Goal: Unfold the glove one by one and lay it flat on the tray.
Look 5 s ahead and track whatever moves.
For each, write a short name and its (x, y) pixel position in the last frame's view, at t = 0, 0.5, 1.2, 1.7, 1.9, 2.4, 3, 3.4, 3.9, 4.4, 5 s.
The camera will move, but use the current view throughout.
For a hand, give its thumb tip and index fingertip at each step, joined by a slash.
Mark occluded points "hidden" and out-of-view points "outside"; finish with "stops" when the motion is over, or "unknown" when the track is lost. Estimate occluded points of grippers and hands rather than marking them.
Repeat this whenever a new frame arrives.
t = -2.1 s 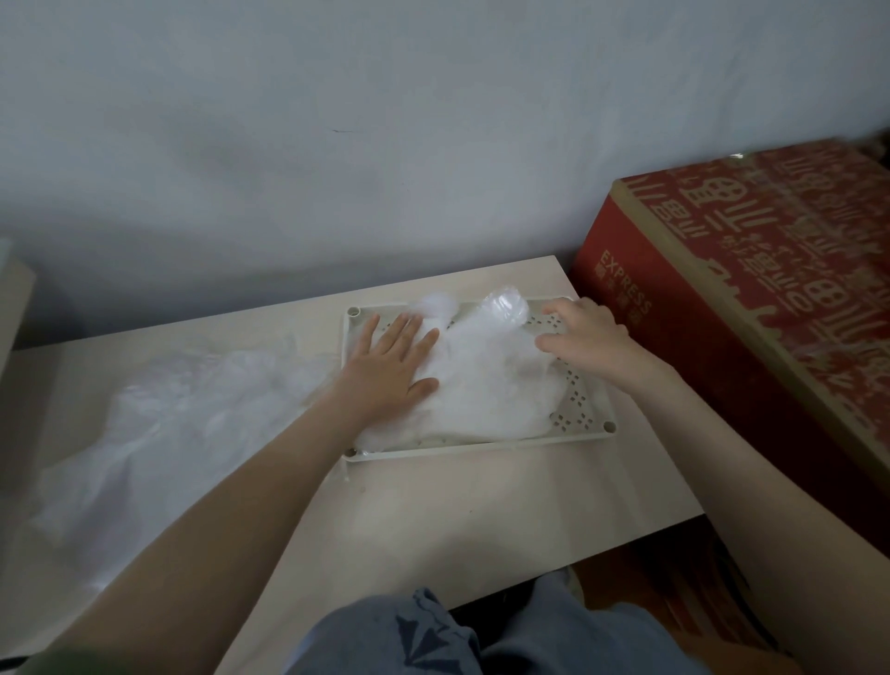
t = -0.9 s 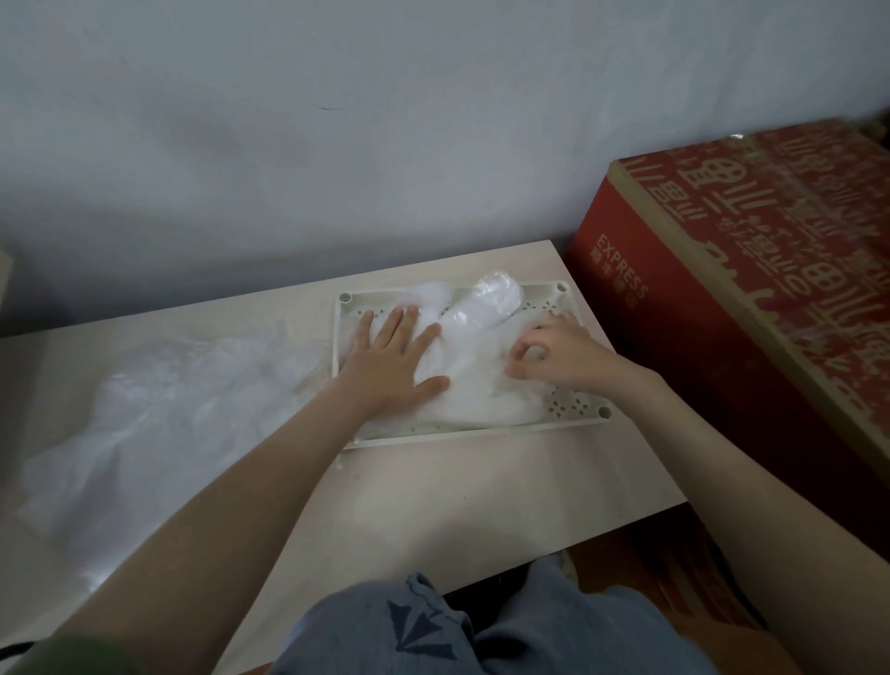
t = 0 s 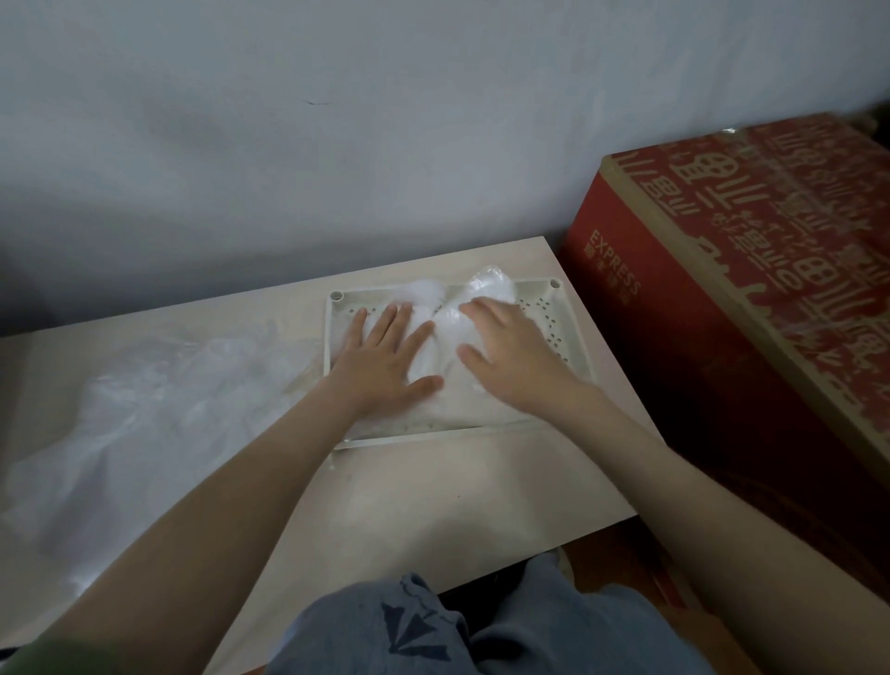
clear disposable plastic glove: (451, 363) (431, 353) (431, 353) (431, 353) (431, 353) hidden hidden hidden hidden hidden hidden
clear disposable plastic glove: hidden hidden hidden (189, 435) (194, 413) (399, 338) (432, 360) (432, 366) (437, 361) (446, 361) (457, 358)
left hand: (443, 374)/(428, 314) (444, 359)/(422, 304) (204, 443)/(188, 429) (145, 437)/(151, 441) (152, 368)/(162, 374) (378, 364)/(412, 353) (396, 324)/(398, 332) (399, 310)/(389, 329) (396, 289)/(390, 299) (425, 338)/(420, 319) (437, 369)/(418, 320)
right hand: (463, 341)/(466, 302) (478, 358)/(499, 315) (378, 409)/(377, 387) (347, 424)/(355, 433) (292, 431)/(303, 428) (402, 328)/(398, 313) (494, 310)/(486, 329) (479, 352)/(469, 332) (487, 342)/(488, 342) (488, 340)/(494, 343) (506, 335)/(514, 305)

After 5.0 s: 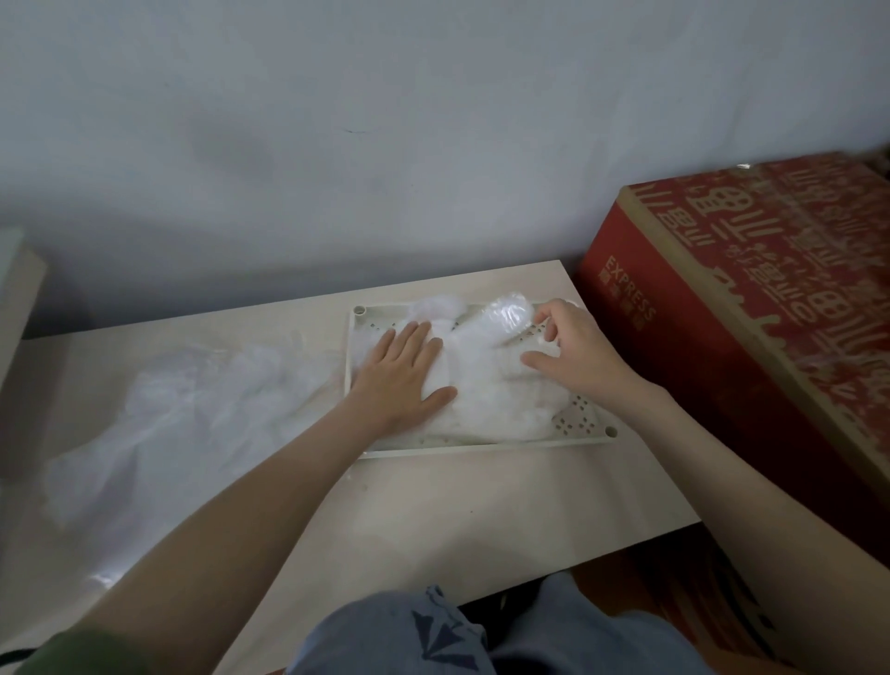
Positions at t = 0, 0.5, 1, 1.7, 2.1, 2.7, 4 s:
left hand: (454, 386)/(435, 337) (456, 387)/(445, 328) (457, 383)/(444, 316) (457, 389)/(441, 325) stops
right hand: (522, 355)/(531, 326) (511, 418)/(501, 369) (552, 368)/(549, 355) (535, 348)/(538, 352) (541, 333)/(548, 338) (527, 382)/(536, 383) (534, 385)/(530, 388)

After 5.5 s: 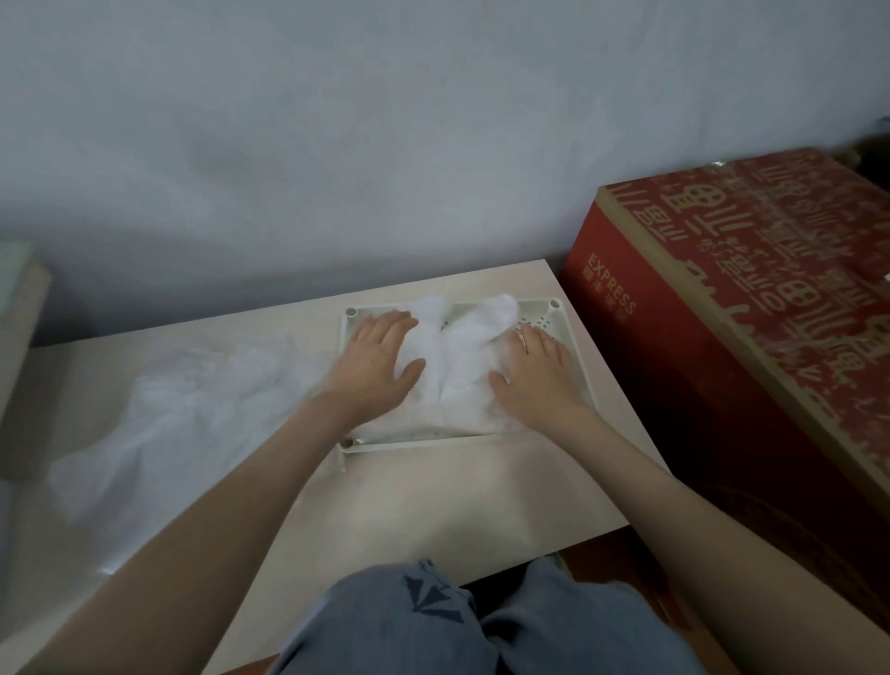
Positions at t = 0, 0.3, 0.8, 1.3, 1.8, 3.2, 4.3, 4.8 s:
clear disposable plastic glove: hidden hidden (180, 463) (322, 399) (419, 364) (443, 367) (444, 364) (441, 372)
left hand: (422, 358)/(411, 322) (284, 401)/(269, 380) (190, 455)/(195, 461) (357, 368)/(361, 375) (402, 335)/(371, 299) (401, 323)/(394, 330) (440, 287)/(430, 328) (416, 314)/(394, 299)
right hand: (495, 366)/(511, 326) (449, 394)/(455, 324) (404, 430)/(400, 378) (389, 307)/(354, 352) (452, 342)/(449, 330) (509, 339)/(506, 345) (482, 320)/(504, 328) (481, 330)/(489, 327)

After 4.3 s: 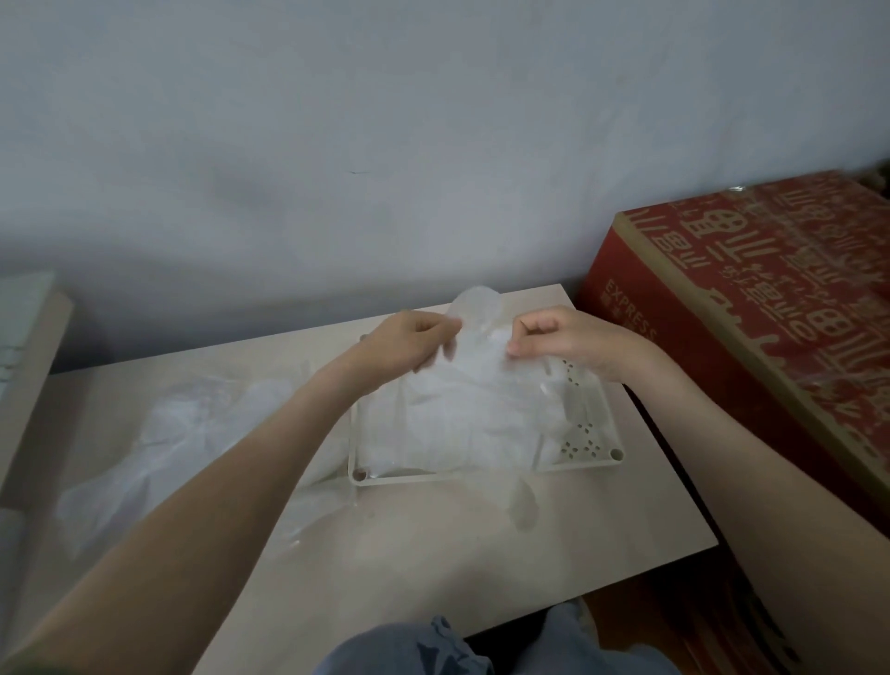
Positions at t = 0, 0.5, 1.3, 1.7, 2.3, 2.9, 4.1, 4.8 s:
clear disposable plastic glove: hidden hidden hidden hidden hidden hidden (224, 474) (412, 373)
left hand: (458, 318)/(448, 359) (433, 342)/(410, 327) (450, 407)/(438, 375) (455, 404)/(445, 349) (459, 398)/(455, 340) (456, 378)/(446, 358) (202, 423)/(203, 440) (376, 343)/(328, 305)
right hand: (501, 351)/(524, 360) (499, 358)/(507, 355) (450, 453)/(451, 408) (493, 412)/(463, 409) (469, 388)/(466, 381) (473, 401)/(488, 356) (325, 450)/(331, 437) (456, 360)/(437, 323)

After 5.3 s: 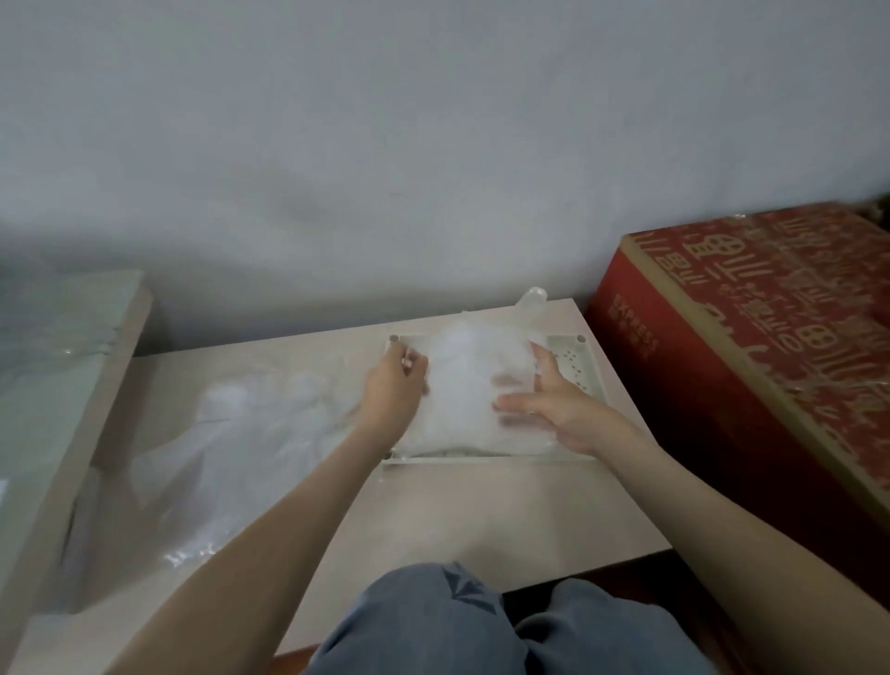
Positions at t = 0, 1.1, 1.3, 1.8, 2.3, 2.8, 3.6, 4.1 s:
clear disposable plastic glove: (473, 379) (487, 378) (489, 373) (489, 381) (478, 392) (489, 394) (476, 390) (475, 393)
left hand: (417, 357)/(418, 365) (455, 325)/(451, 332) (448, 319)/(446, 329) (432, 356)/(434, 363) (413, 370)/(407, 377) (470, 413)/(470, 388) (471, 377)/(460, 352) (462, 382)/(443, 353)
right hand: (493, 404)/(516, 345) (516, 329)/(532, 338) (540, 305)/(547, 323) (537, 334)/(538, 338) (517, 338)/(521, 341) (503, 337)/(508, 322) (478, 418)/(481, 373) (480, 416)/(486, 373)

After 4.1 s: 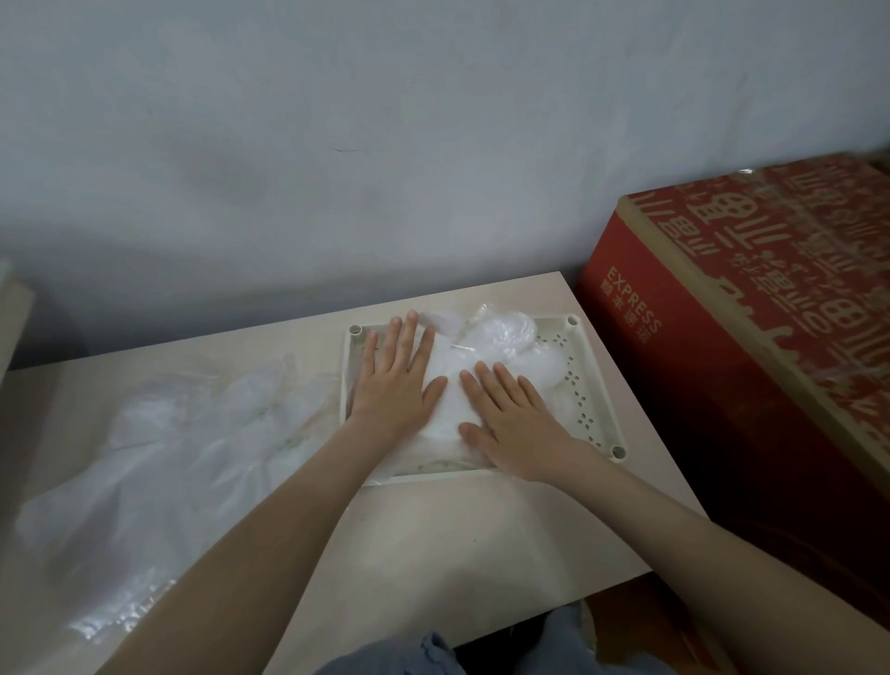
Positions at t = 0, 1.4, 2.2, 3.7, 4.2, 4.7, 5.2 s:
left hand: (437, 377)/(414, 342) (458, 381)/(438, 337) (436, 443)/(422, 407) (458, 423)/(433, 385) (451, 437)/(449, 367) (453, 441)/(451, 365) (451, 445)/(449, 364)
right hand: (460, 421)/(465, 366) (473, 398)/(474, 346) (478, 459)/(463, 424) (472, 441)/(492, 452) (477, 398)/(488, 349) (481, 378)/(491, 342) (485, 323)/(489, 346)

